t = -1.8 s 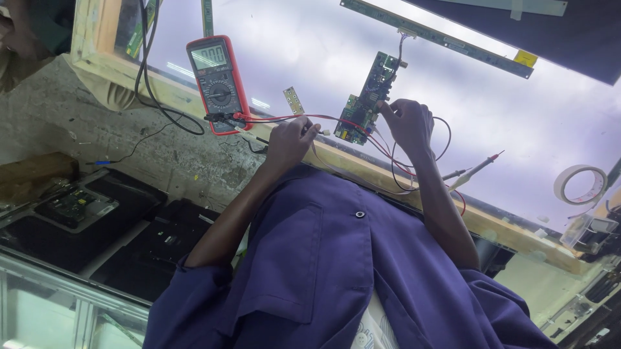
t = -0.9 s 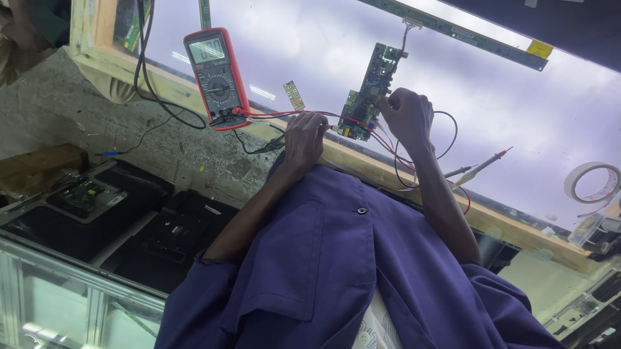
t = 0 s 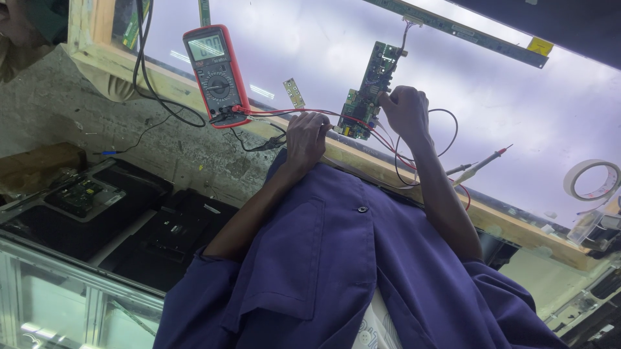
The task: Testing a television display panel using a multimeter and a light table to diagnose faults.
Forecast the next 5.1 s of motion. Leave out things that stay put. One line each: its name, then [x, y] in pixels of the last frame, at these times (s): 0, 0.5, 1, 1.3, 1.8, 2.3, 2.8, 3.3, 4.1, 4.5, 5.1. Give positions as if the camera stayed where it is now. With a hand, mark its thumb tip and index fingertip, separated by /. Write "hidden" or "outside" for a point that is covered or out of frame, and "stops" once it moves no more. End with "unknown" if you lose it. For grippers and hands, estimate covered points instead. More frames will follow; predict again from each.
left hand: [332, 124]/[328, 125] [330, 127]/[325, 131] [329, 130]/[322, 132] [346, 133]/[322, 131] [350, 133]/[322, 128] [333, 130]/[322, 128] [326, 135]/[322, 124] [330, 132]/[329, 123] [361, 27]/outside [361, 30]/outside [353, 35]/outside
right hand: [383, 94]/[390, 109] [384, 94]/[389, 109] [382, 94]/[388, 108] [382, 95]/[387, 109] [381, 94]/[387, 109] [380, 95]/[386, 108] [376, 94]/[384, 107] [373, 94]/[383, 108] [388, 97]/[391, 112] [412, 140]/[412, 150] [319, 130]/[311, 116]

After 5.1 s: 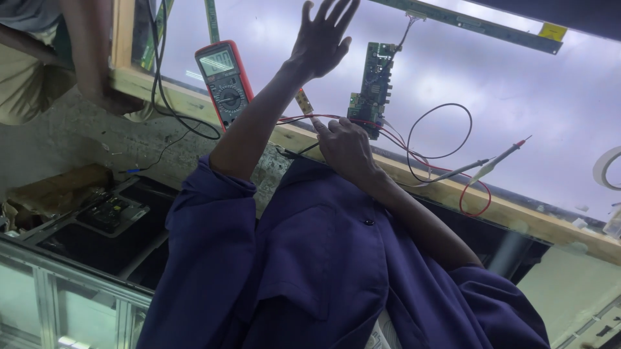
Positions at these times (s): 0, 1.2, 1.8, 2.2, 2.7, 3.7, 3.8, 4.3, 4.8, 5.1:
long narrow green circuit board strip: [458, 19] [448, 20] [448, 20] [447, 16] [445, 12] stops
right hand: [323, 133]/[315, 120] [320, 131]/[305, 113] [316, 129]/[304, 112] [313, 126]/[302, 109] [539, 54]/[552, 34] [551, 51]/[558, 33] stops

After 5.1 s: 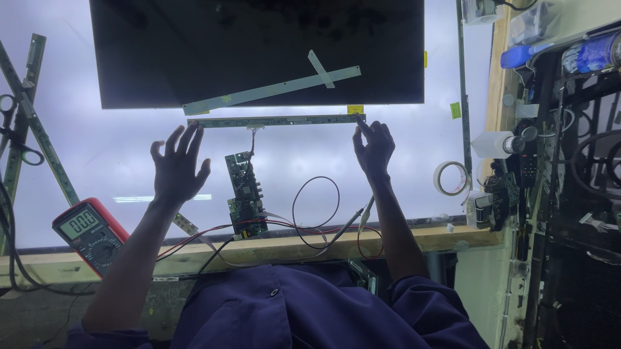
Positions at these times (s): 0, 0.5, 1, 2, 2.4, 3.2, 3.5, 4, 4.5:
right hand: [361, 128]/[356, 118] [361, 129]/[355, 119] [361, 129]/[356, 118] [361, 129]/[356, 118] [361, 129]/[356, 118] [359, 127]/[368, 104] [356, 126]/[365, 102] stops

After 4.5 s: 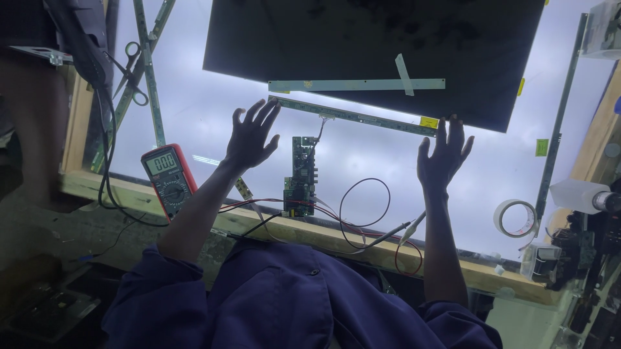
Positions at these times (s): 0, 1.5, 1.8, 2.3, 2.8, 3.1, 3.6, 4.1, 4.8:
left hand: [275, 137]/[280, 106] [276, 135]/[279, 105] [276, 135]/[279, 106] [274, 136]/[279, 106] [275, 137]/[279, 106] [275, 137]/[279, 107] [275, 137]/[280, 106] [287, 127]/[284, 101] [285, 132]/[276, 106]
right hand: [426, 139]/[441, 118] [418, 139]/[428, 117] [419, 139]/[427, 118] [433, 136]/[433, 124] [435, 123]/[421, 121] [436, 123]/[422, 120] [437, 126]/[426, 122] [440, 143]/[434, 135] [441, 146]/[436, 139]

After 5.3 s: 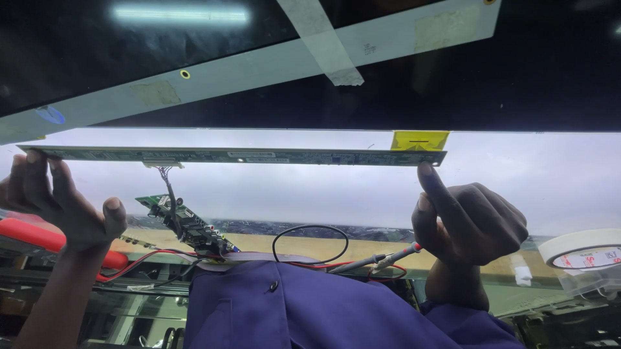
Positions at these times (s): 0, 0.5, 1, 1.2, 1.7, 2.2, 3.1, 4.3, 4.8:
left hand: [112, 201]/[57, 156] [113, 201]/[59, 158] [114, 201]/[55, 160] [113, 203]/[60, 161] [154, 219]/[152, 202] [326, 149]/[326, 151] [318, 146]/[328, 142] [319, 149]/[326, 152] [322, 153]/[326, 151]
right hand: [442, 185]/[423, 173] [441, 185]/[425, 171] [425, 169]/[452, 161] [428, 168]/[452, 161] [427, 164]/[440, 162] [427, 164]/[444, 158] [427, 170]/[443, 162] [437, 183]/[417, 177] [427, 181]/[443, 168]

